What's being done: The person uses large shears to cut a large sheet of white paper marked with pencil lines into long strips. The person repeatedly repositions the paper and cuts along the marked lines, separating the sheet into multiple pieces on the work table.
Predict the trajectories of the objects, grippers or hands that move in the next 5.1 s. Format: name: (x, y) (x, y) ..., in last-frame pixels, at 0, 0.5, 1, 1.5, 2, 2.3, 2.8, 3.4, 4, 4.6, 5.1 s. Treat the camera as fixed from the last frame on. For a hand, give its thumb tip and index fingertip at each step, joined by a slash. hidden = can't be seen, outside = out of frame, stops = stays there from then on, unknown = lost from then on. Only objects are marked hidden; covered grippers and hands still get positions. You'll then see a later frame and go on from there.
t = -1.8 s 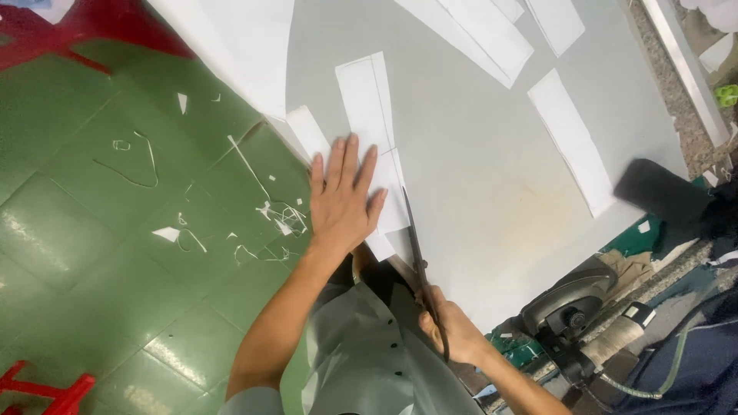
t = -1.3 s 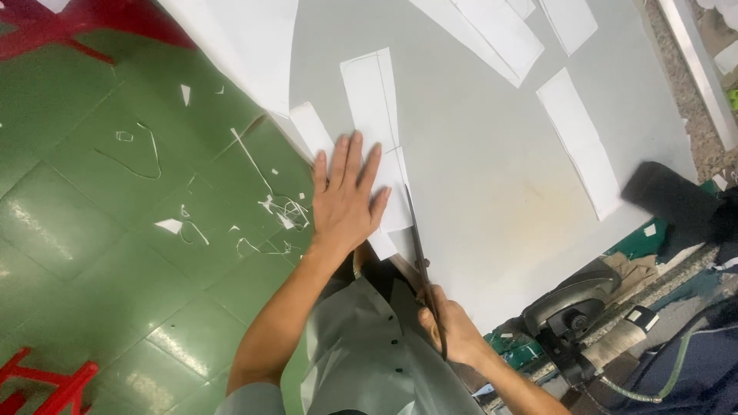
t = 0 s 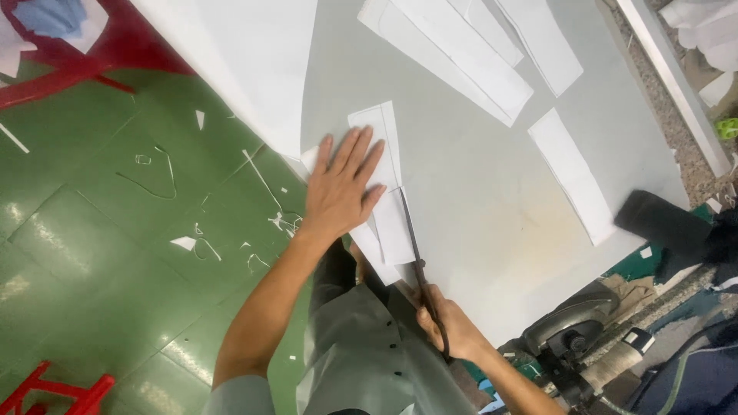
large black tailor's shears: (419, 265) (419, 264) (412, 232) (411, 233) (404, 202) (405, 203) (404, 192) (564, 165) (564, 167) (556, 168) (511, 227)
white paper strip with cross mark: (383, 182) (384, 182) (383, 185) (384, 184) (383, 187) (383, 187) (384, 189) (451, 21) (501, 58) stops
narrow straight white paper strip: hidden hidden hidden hidden hidden hidden hidden hidden outside (488, 152) (394, 137)
left hand: (386, 185)/(382, 142) (385, 182)/(381, 139) (382, 179)/(373, 135) (382, 178)/(374, 133) (381, 178)/(374, 133) (382, 177)/(374, 133) (386, 183)/(373, 135) (472, 20)/outside (614, 1)/(598, 5) (508, 121)/(504, 99) (399, 164)/(395, 124)
right hand: (417, 310)/(417, 309) (418, 310)/(415, 306) (404, 273)/(403, 265) (406, 274)/(411, 284) (392, 235)/(410, 234) (395, 235)/(406, 241) (396, 219)/(408, 228) (516, 189)/(538, 203) (520, 189)/(537, 205) (516, 194)/(536, 204) (485, 270)/(484, 264)

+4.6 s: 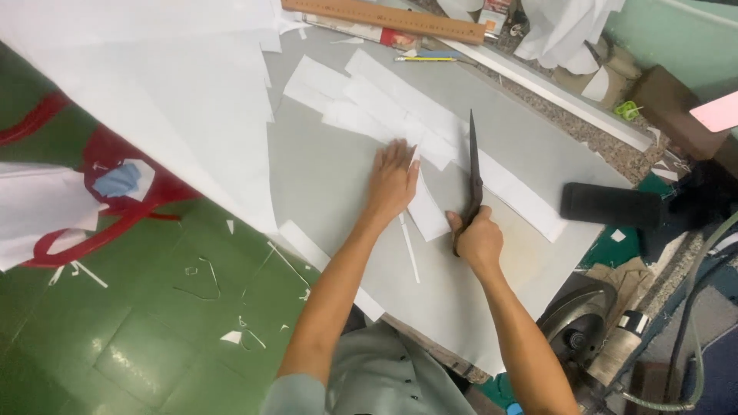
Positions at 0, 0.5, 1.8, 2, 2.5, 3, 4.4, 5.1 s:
large black tailor's shears: (476, 184) (454, 241) (395, 294) (395, 290) (394, 290) (394, 291) (379, 259) (369, 232)
narrow straight white paper strip: (413, 188) (335, 197) (335, 201) stops
left hand: (414, 162)/(413, 147) (346, 215)/(330, 188) (344, 234)/(337, 208) (345, 234)/(338, 208) (344, 233)/(337, 207) (346, 235)/(337, 207) (329, 199)/(318, 167) (325, 196)/(317, 166)
right hand: (450, 213)/(476, 217) (440, 283)/(448, 280) (396, 331)/(403, 330) (396, 330)/(403, 330) (392, 325)/(403, 328) (394, 324)/(401, 329) (376, 292)/(389, 300) (361, 259)/(384, 264)

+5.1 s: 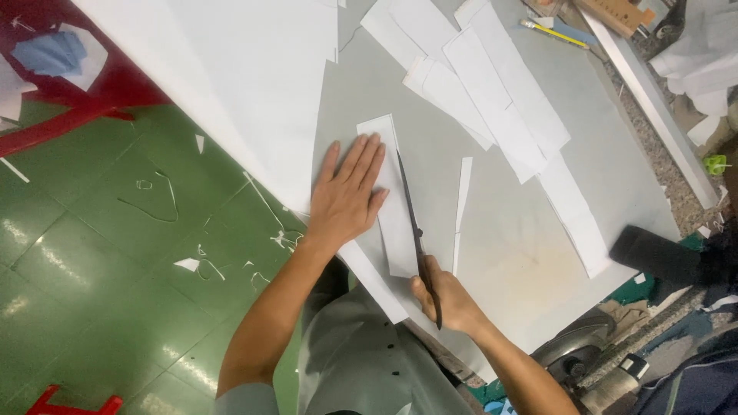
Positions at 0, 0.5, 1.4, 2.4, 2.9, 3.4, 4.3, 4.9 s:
large black tailor's shears: (417, 234) (417, 234) (410, 204) (512, 232) (461, 221) (498, 266) (457, 317) (428, 307)
narrow straight white paper strip: (390, 196) (391, 196) (392, 198) (538, 201) stops
wide white paper strip with curved pencil line: (417, 44) (417, 44) (417, 44) (420, 55) (398, 76) (394, 161) (394, 161) (378, 182)
left hand: (389, 189)/(386, 146) (389, 189)/(385, 146) (388, 189)/(385, 145) (462, 102)/(461, 73) (382, 66)/(353, 81) (392, 207)/(376, 222) (446, 230)/(452, 191) (387, 235)/(374, 196)
right hand: (412, 272)/(420, 269) (409, 271)/(418, 270) (401, 240)/(417, 238) (478, 267)/(484, 259) (466, 262)/(457, 276) (489, 308)/(476, 305) (459, 364)/(455, 354) (430, 356)/(430, 349)

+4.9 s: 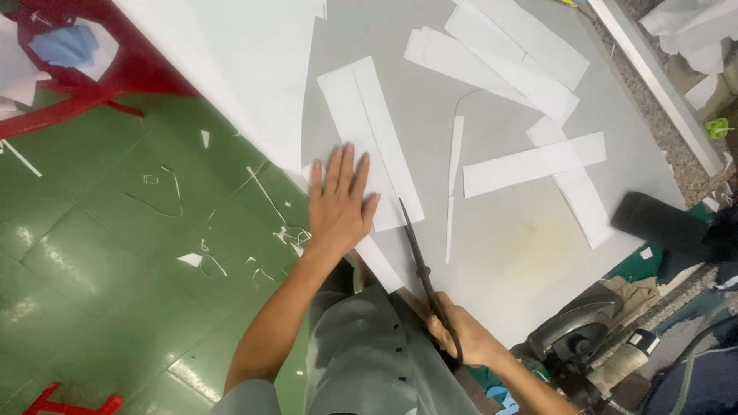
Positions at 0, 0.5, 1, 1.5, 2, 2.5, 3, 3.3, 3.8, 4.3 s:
large black tailor's shears: (423, 272) (419, 259) (418, 260) (420, 260) (410, 231) (409, 229) (411, 229) (406, 220) (406, 220) (397, 187)
wide white paper strip with curved pencil line: (371, 144) (372, 142) (371, 142) (370, 141) (370, 142) (368, 140) (377, 161) stops
left hand: (378, 192)/(366, 153) (376, 192)/(366, 153) (376, 191)/(366, 153) (376, 191)/(367, 152) (375, 190)/(360, 151) (375, 189)/(359, 150) (359, 145)/(349, 102) (359, 140)/(353, 100) stops
right hand: (424, 319)/(425, 316) (418, 304)/(421, 302) (417, 302)/(420, 303) (418, 300)/(423, 305) (410, 276)/(414, 275) (409, 272)/(413, 277) (410, 269)/(409, 273) (407, 263)/(407, 260) (402, 258)/(402, 259) (389, 217)/(406, 218)

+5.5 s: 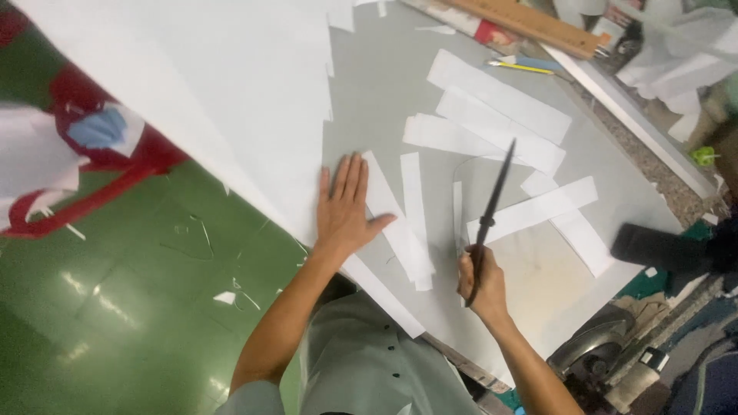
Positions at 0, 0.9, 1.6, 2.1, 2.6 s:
large black tailor's shears: (487, 221) (555, 306) (408, 250) (478, 274) (394, 229)
narrow straight white paper strip: (533, 211) (530, 197) (339, 93) (353, 123) (163, 111)
wide white paper strip with curved pencil line: (390, 219) (411, 139) stops
slightly curved white paper strip: (571, 222) (571, 222) (358, 196) (349, 194) (133, 188)
wider white paper offcut: (416, 217) (416, 217) (416, 217) (446, 216) (405, 210)
left hand: (396, 212)/(364, 159) (527, 222)/(530, 194) (347, 144)/(312, 131) (346, 154)/(336, 139) (136, 148)/(101, 148)
right hand: (459, 255)/(463, 258) (522, 328)/(537, 323) (413, 285)/(415, 288) (448, 306)/(462, 302) (404, 261)/(416, 232)

